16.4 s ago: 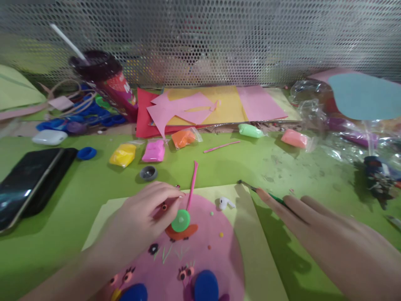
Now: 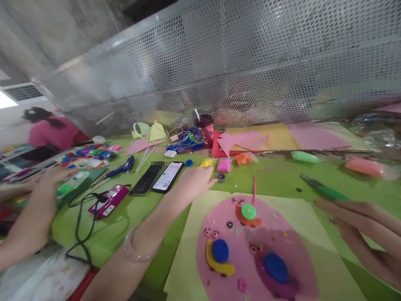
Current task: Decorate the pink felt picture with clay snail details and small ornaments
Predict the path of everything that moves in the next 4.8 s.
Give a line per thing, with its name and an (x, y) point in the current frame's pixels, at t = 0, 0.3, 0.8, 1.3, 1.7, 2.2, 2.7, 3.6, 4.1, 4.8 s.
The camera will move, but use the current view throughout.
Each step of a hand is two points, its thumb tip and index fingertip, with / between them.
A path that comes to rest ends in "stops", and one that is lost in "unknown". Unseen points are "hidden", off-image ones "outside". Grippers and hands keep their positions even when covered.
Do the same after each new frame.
tiny clay eye piece: hidden hidden hidden hidden (247, 207) (241, 193) (247, 200) hidden hidden hidden
left hand: (217, 180)/(212, 179) (235, 184)/(238, 183) (238, 186)/(238, 190) (250, 200)/(250, 206) (252, 206)/(252, 211) (240, 193)/(247, 203) (247, 200)/(252, 204) (231, 187)/(232, 191) (228, 187)/(233, 186) (237, 186)/(237, 194)
right hand: (339, 221)/(317, 204) (344, 207)/(324, 195) (339, 217)/(315, 209) (247, 208)/(247, 201) (254, 212)/(249, 210) (261, 199)/(256, 201) (252, 207)/(252, 207) (303, 191)/(300, 194) (283, 186)/(278, 186) (240, 193)/(238, 189)

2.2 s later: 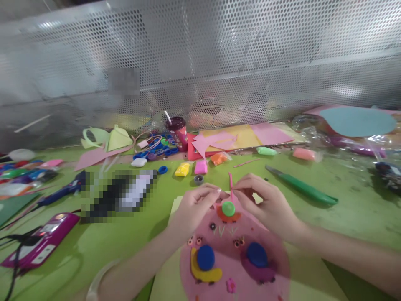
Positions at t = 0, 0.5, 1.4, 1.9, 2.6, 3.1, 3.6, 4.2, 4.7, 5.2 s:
tiny clay eye piece: (220, 191) (226, 197) hidden hidden hidden (215, 188) (214, 186) stops
left hand: (219, 191)/(226, 199) (226, 196)/(231, 200) (210, 187)/(212, 191) (207, 187)/(212, 186) (215, 185)/(216, 193) (215, 185)/(215, 195) (214, 185)/(213, 190) (211, 182)/(210, 188) (210, 182)/(213, 188) (212, 185)/(214, 184)
right hand: (238, 193)/(234, 196) (231, 203)/(231, 203) (268, 179)/(267, 182) (254, 177)/(250, 178) (218, 191)/(216, 188) (219, 190)/(218, 191) (221, 188)/(216, 187) stops

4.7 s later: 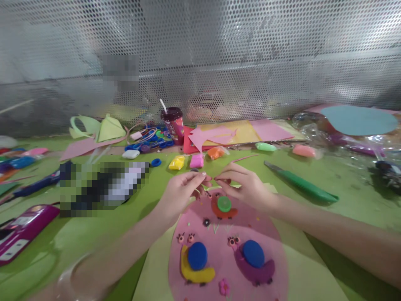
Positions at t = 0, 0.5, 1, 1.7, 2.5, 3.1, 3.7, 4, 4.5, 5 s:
left hand: (206, 174)/(209, 182) (208, 178)/(211, 177) (206, 177)/(205, 177) (200, 179)/(206, 176) (203, 178)/(208, 175) (204, 178)/(210, 176) (204, 175)/(207, 168) (203, 174)/(207, 167) (203, 174)/(207, 167) (202, 173)/(205, 164)
right hand: (220, 182)/(215, 182) (221, 181)/(214, 180) (220, 177)/(222, 178) (214, 176)/(209, 177) (213, 174)/(210, 179) (213, 175)/(210, 180) (214, 175)/(211, 177) (211, 174)/(210, 176) (212, 174)/(209, 176) (215, 170)/(213, 173)

